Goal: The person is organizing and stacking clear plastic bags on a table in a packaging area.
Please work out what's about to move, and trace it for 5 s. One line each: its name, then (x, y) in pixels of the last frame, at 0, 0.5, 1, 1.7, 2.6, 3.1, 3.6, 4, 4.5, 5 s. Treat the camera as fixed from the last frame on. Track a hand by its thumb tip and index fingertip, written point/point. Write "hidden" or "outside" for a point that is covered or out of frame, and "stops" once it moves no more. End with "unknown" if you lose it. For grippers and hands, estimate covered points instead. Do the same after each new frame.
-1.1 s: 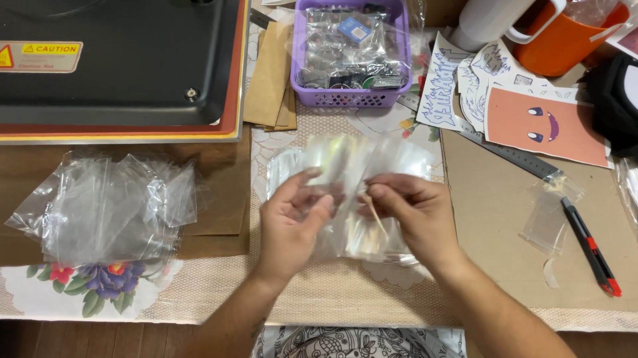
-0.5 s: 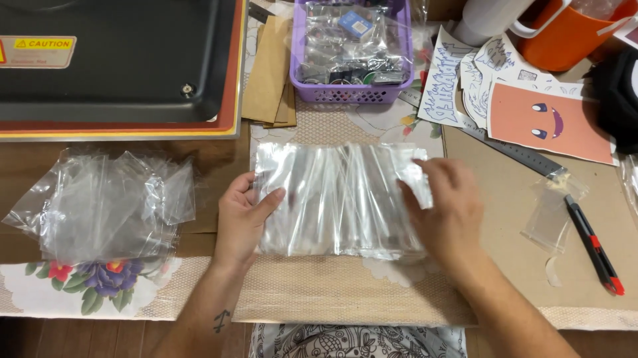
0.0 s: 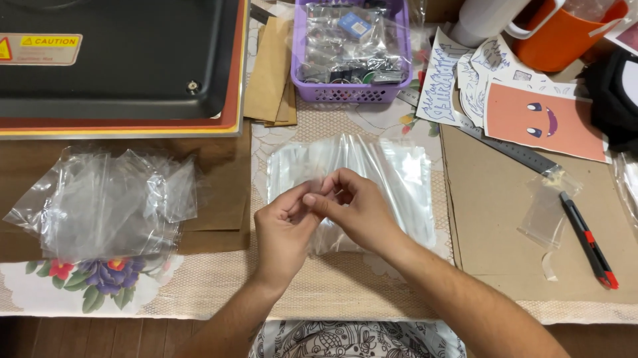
clear plastic bag: (339, 194) (333, 199) (347, 197) (343, 196) (447, 184) (459, 187) (361, 194) (354, 197) (358, 193) (360, 197)
left hand: (332, 201)/(325, 177) (315, 196)/(309, 177) (271, 191)/(266, 176) (273, 193)/(259, 166) (335, 265)/(362, 222) (352, 251)/(365, 216) (384, 271)/(379, 229) (334, 256)/(331, 216) (389, 148)/(366, 132) (394, 148)/(374, 147)
right hand: (304, 202)/(321, 195) (352, 194)/(360, 172) (427, 196)/(435, 178) (358, 252)/(352, 223) (478, 142)/(479, 141) (471, 124)/(473, 127) (375, 210)/(358, 204) (376, 241)/(372, 216) (362, 283)/(370, 247) (375, 266)/(373, 231)

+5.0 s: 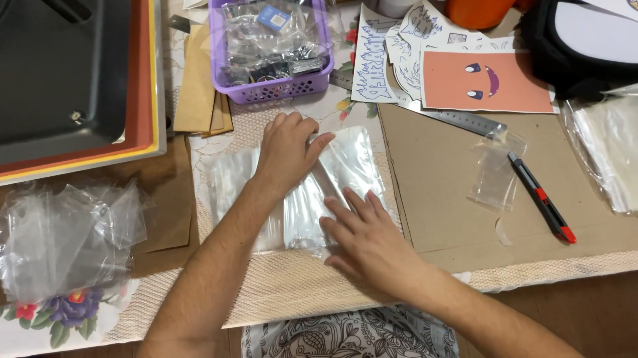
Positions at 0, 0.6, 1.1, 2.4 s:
clear plastic bag: (304, 191) (325, 207) (280, 193) (305, 192)
left hand: (331, 136)/(315, 138) (325, 216)/(331, 190) (206, 171)/(166, 156) (301, 203)/(301, 183)
right hand: (327, 258)/(321, 222) (347, 199)/(344, 197) (319, 263)/(297, 237) (330, 207)/(333, 162)

